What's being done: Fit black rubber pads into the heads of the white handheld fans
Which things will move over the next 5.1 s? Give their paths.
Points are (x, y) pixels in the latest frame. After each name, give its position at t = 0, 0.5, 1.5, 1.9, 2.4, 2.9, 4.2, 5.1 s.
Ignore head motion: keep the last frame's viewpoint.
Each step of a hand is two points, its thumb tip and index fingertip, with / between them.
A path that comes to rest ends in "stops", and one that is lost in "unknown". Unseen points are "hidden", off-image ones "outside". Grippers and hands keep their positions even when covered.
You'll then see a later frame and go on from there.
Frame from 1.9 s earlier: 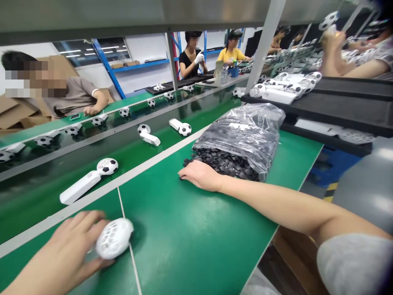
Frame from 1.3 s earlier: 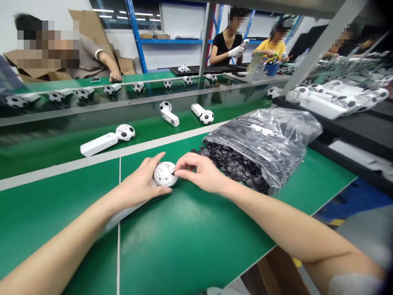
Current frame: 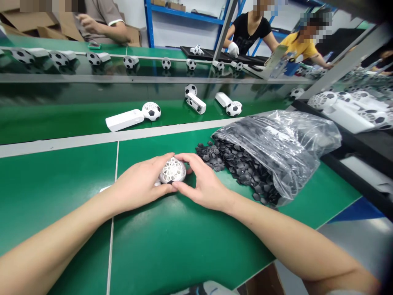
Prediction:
black rubber pad: hidden (166, 181) (157, 176) (156, 177) hidden hidden hidden hidden
black rubber pad: hidden (191, 159) (173, 176) (170, 179) (167, 182) (160, 182) (156, 180) hidden
black rubber pad: hidden hidden hidden hidden hidden hidden (172, 179) (162, 181)
left hand: (176, 185)/(177, 156) (161, 177)/(173, 155) (178, 182)/(173, 155) (178, 180)/(176, 160) (178, 190)/(176, 161) (171, 187)/(178, 161) (173, 185)/(180, 169) (167, 186)/(175, 164)
right hand: (174, 184)/(173, 160) (191, 162)/(191, 158) (176, 177)/(178, 177) (173, 178)/(176, 160) (198, 147)/(197, 145) (200, 158)/(198, 158) (173, 179)/(177, 178) (195, 156)/(193, 156)

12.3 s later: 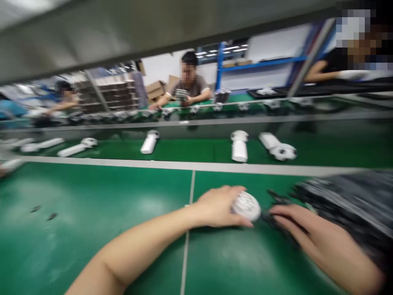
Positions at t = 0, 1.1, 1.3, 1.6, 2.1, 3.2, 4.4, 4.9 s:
white handheld fan with soccer-ball head: (244, 206) (246, 211) (246, 211) (247, 210) (245, 218) (240, 208) (237, 204) (237, 204)
black rubber pad: hidden hidden (249, 223) (248, 220) (245, 231) (230, 212) hidden hidden
black rubber pad: hidden hidden hidden hidden hidden (250, 220) (228, 211) (228, 211)
left hand: (257, 232)/(247, 189) (253, 232)/(250, 194) (250, 228)/(250, 193) (254, 226)/(251, 197) (240, 223)/(253, 201) (256, 232)/(249, 200) (238, 221)/(250, 202) (238, 220)/(250, 202)
right hand: (274, 214)/(268, 214) (252, 225)/(256, 206) (253, 227)/(254, 203) (252, 226)/(253, 203) (274, 197)/(267, 193) (251, 223)/(258, 221) (285, 204)/(276, 202) (272, 207)/(268, 204)

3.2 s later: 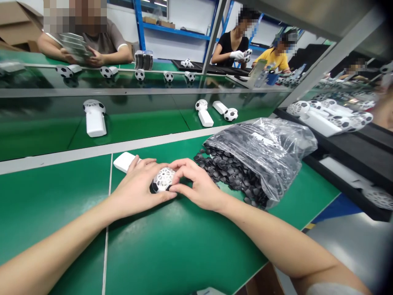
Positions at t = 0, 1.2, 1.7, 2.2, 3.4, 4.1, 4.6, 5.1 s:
black rubber pad: (169, 188) (152, 187) (152, 187) (152, 187) hidden hidden hidden hidden
black rubber pad: hidden hidden (187, 170) (180, 175) (166, 184) (166, 184) (153, 187) (149, 188)
left hand: (176, 194)/(171, 169) (161, 192)/(172, 170) (162, 191)/(171, 170) (162, 191)/(173, 171) (170, 188)/(174, 175) (170, 190)/(172, 173) (157, 191)/(168, 171) (153, 191)/(169, 174)
right hand: (171, 189)/(174, 185) (197, 161)/(192, 162) (185, 169)/(184, 167) (183, 174)/(175, 175) (166, 184)/(174, 183) (180, 173)/(176, 173) (176, 176)/(173, 176) (174, 179)/(172, 181)

